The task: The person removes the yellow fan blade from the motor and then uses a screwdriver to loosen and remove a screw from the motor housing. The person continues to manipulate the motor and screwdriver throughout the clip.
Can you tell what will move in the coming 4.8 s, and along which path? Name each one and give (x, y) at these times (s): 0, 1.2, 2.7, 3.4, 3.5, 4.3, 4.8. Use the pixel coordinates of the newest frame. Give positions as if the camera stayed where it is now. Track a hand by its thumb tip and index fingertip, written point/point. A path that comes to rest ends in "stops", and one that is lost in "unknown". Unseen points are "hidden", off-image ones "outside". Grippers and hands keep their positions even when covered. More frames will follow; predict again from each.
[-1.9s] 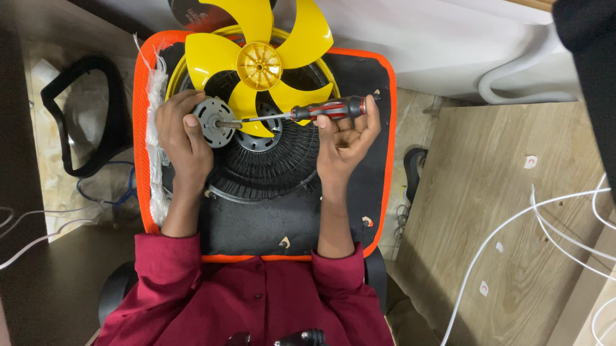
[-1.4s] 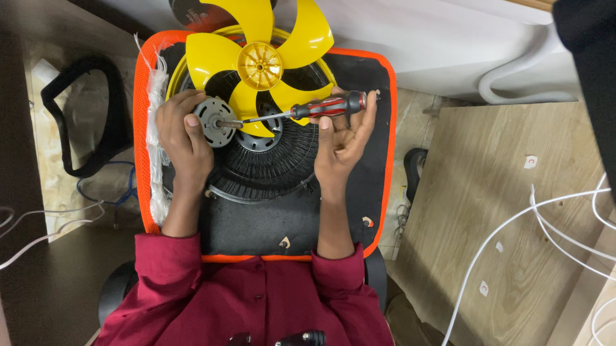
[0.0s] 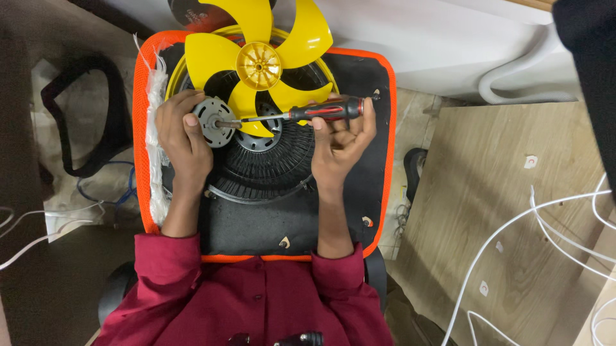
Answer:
red and black screwdriver: (308, 112) (294, 111) stops
right hand: (316, 122)/(367, 101) (278, 124)/(294, 95) (238, 126)/(239, 115) (240, 130)/(232, 109) (238, 129)/(235, 108) stops

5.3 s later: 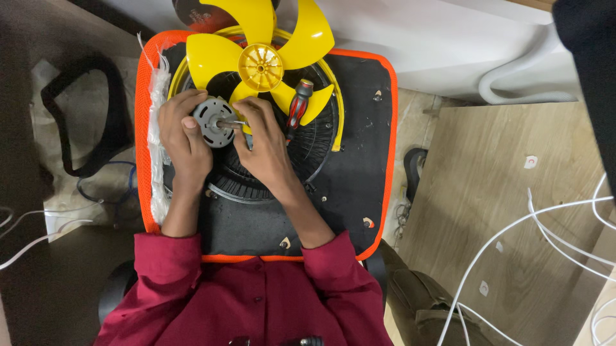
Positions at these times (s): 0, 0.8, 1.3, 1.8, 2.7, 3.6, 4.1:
left hand: (190, 113)/(204, 98) (191, 113)/(203, 98) (232, 133)/(202, 92) (230, 137)/(187, 92) (190, 126)/(201, 97) (219, 133)/(198, 108) (217, 126)/(208, 98)
right hand: (241, 132)/(238, 108) (241, 129)/(234, 112) (253, 118)/(246, 104) (254, 132)/(253, 120) (239, 154)/(247, 140) (228, 154)/(240, 105) (266, 125)/(284, 99)

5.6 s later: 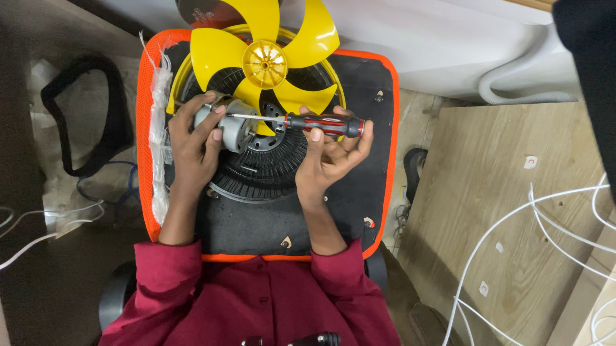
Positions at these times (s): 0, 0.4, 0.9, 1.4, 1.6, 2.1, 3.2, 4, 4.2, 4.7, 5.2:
left hand: (219, 127)/(223, 109) (218, 128)/(221, 110) (218, 128)/(209, 103) (219, 128)/(208, 102) (219, 129)/(209, 103) (217, 128)/(208, 103) (218, 130)/(209, 104) (218, 131)/(185, 98) (218, 131)/(186, 99) (211, 129)/(193, 100) (206, 110)/(208, 102)
right hand: (316, 131)/(369, 120) (314, 132)/(367, 119) (315, 133)/(368, 122) (316, 131)/(367, 122) (315, 130)/(367, 121) (326, 137)/(363, 123) (334, 139)/(365, 115) (331, 132)/(367, 109) (333, 134)/(363, 110) (337, 126)/(366, 102) (344, 125)/(367, 99)

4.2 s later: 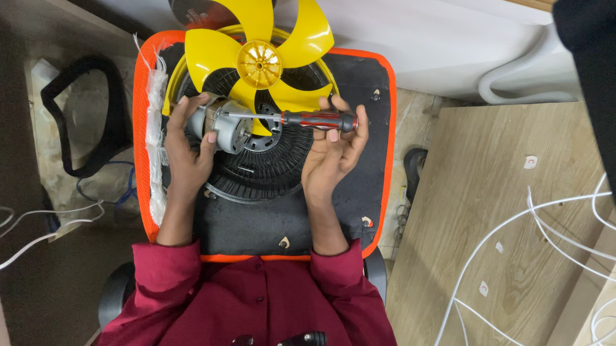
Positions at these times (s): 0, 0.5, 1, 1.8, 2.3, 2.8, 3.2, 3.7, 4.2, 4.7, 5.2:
left hand: (216, 130)/(184, 97) (209, 127)/(191, 98) (205, 109)/(206, 100) (204, 102)/(203, 98) stops
right hand: (332, 132)/(361, 108) (335, 125)/(365, 100) (342, 124)/(366, 98) (334, 120)/(364, 96) (334, 124)/(363, 101) (338, 121)/(364, 98) (338, 121)/(365, 96) (335, 120)/(361, 94) (339, 122)/(368, 101) (329, 135)/(359, 111) (339, 124)/(364, 101)

